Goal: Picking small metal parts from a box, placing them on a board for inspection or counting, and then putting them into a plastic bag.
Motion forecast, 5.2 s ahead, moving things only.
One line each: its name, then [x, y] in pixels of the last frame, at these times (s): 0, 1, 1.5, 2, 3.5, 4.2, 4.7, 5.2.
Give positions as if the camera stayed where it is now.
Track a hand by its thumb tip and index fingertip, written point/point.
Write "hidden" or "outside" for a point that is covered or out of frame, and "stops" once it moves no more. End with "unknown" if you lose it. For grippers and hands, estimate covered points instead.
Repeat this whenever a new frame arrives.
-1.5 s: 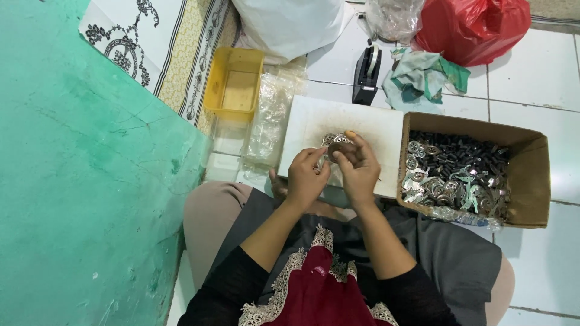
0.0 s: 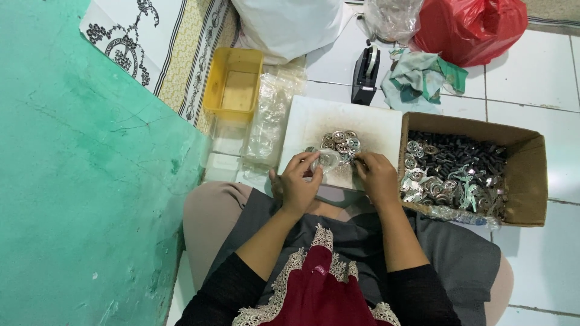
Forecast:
small clear plastic bag: [324, 160] [326, 161] [323, 166] [313, 165] [324, 158] [320, 158] [310, 154] [308, 155]
left hand: [317, 167]/[317, 153] [318, 165]/[318, 151] [324, 168]/[324, 152] [320, 167]/[315, 152] [320, 163]/[316, 145] [321, 165]/[318, 147] [300, 163]/[301, 143] [298, 159]/[298, 144]
right hand: [357, 163]/[357, 155] [366, 160]/[365, 151] [339, 166]/[331, 154] [323, 165]/[314, 149] [362, 150]/[358, 143] [337, 156]/[328, 152] [348, 140]/[343, 128] [314, 167]/[318, 150]

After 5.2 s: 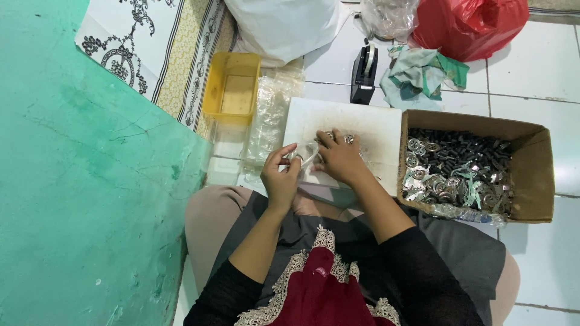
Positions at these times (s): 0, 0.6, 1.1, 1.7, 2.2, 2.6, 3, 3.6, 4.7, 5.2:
small clear plastic bag: [306, 156] [318, 157] [320, 159] [321, 159] [322, 157] [316, 162] [311, 162] [301, 161] [314, 156] [321, 158]
bunch of round metal parts: [338, 147] [341, 157] [343, 159] [348, 157] [355, 154] [326, 154] [324, 155] [332, 158] [332, 155] [341, 161]
left hand: [296, 161]/[296, 145] [309, 163]/[309, 148] [310, 165]/[317, 157] [316, 167]/[317, 153] [319, 164]/[316, 147] [318, 162]/[310, 145] [318, 162]/[313, 143] [294, 161]/[298, 142] [302, 161]/[305, 143] [314, 161]/[316, 144]
right hand: [314, 168]/[318, 151] [337, 161]/[333, 151] [340, 154]/[333, 146] [341, 145]/[345, 134] [357, 126]/[367, 116] [325, 152]/[321, 145] [320, 155]/[323, 149] [336, 144]/[336, 132] [328, 162]/[321, 138] [333, 177]/[337, 147]

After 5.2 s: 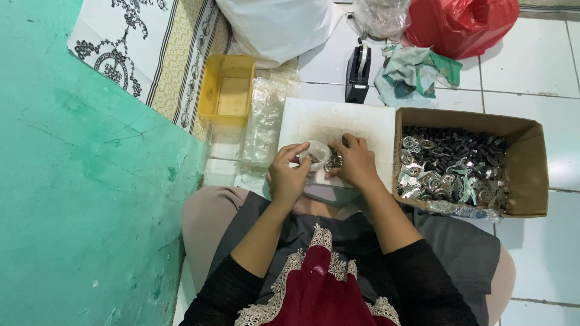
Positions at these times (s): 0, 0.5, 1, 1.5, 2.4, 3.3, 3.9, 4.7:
bunch of round metal parts: [334, 159] [341, 158] [352, 135] [318, 159] [311, 168] [311, 170] [310, 169] [310, 165]
right hand: [327, 176]/[331, 145] [335, 164]/[335, 149] [340, 138]/[350, 125] [321, 156]/[316, 142] [349, 177]/[339, 168] [344, 178]/[331, 153] [310, 149]/[312, 125] [318, 160]/[319, 132]

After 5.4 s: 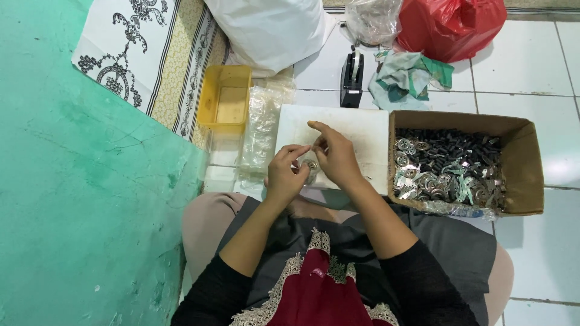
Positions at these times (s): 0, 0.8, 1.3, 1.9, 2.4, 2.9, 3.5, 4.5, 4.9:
small clear plastic bag: [309, 168] [344, 153] [339, 166] [342, 156] [350, 158] [346, 155] [342, 157] stops
bunch of round metal parts: [309, 171] [338, 165] [336, 172] [339, 175] [343, 179] [343, 168] [341, 169] stops
left hand: [304, 165]/[309, 146] [326, 136]/[330, 150] [339, 151]/[337, 156] [357, 195]/[325, 136] [356, 189]/[346, 175] [349, 180]/[331, 146] [355, 181]/[329, 161] [336, 130]/[332, 118] [329, 136]/[334, 134]
right hand: [313, 149]/[312, 124] [371, 135]/[365, 116] [342, 173]/[351, 148] [357, 150]/[359, 141] [361, 132]/[368, 104] [352, 123]/[366, 98] [354, 130]/[363, 112] [345, 125]/[347, 119] [354, 136]/[348, 130]

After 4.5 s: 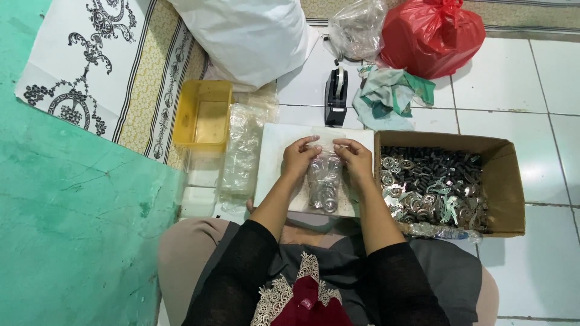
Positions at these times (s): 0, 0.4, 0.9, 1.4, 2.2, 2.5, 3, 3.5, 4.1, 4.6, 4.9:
left hand: [322, 150]/[317, 137] [315, 156]/[320, 155] [310, 153]/[313, 152] [313, 144]/[306, 137] [315, 159]/[313, 150] [307, 160]/[315, 160] [306, 161]/[315, 161] [326, 180]/[328, 164] [320, 182]/[324, 171] [317, 184]/[320, 168] [314, 186]/[320, 169]
right hand: [331, 146]/[333, 139] [340, 156]/[335, 150] [331, 153]/[342, 138] [337, 153]/[345, 138] [331, 165]/[340, 134] [338, 167]/[337, 141] [314, 182]/[317, 161] [323, 183]/[329, 158] [319, 185]/[322, 164] [319, 189]/[329, 166] [317, 183]/[330, 156]

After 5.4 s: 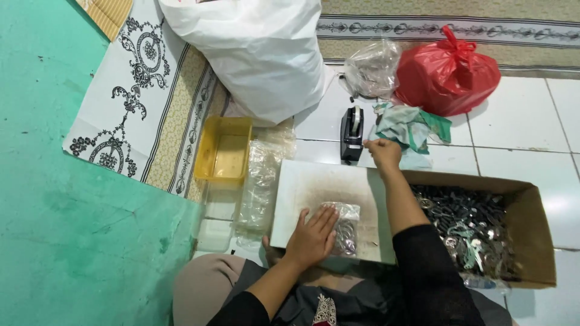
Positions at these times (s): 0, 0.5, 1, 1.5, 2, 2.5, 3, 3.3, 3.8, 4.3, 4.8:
small clear plastic bag: [342, 228] [341, 226] [342, 227] [341, 226] [342, 226] [344, 230] [346, 231] [346, 232] [344, 232] [343, 228] [352, 219]
bunch of round metal parts: [344, 235] [344, 232] [344, 233] [343, 232] [345, 233] [346, 238] [347, 239] [347, 240] [345, 236] [343, 233] [356, 222]
left hand: [335, 232]/[338, 213] [333, 231]/[336, 211] [333, 232]/[337, 212] [334, 232]/[338, 212] [334, 232]/[338, 212] [337, 234]/[343, 218] [338, 236]/[340, 224] [337, 236]/[343, 219] [337, 235]/[342, 219] [337, 216]/[334, 190] [347, 213]/[347, 207]
right hand: [365, 144]/[368, 147] [353, 138]/[357, 142] [355, 139]/[358, 144] [357, 157]/[368, 155] [363, 156]/[370, 157] [348, 216]/[353, 222] [342, 218]/[343, 217] [345, 218]/[344, 212] [345, 216]/[354, 192] [336, 234]/[365, 204] [339, 232]/[353, 224]

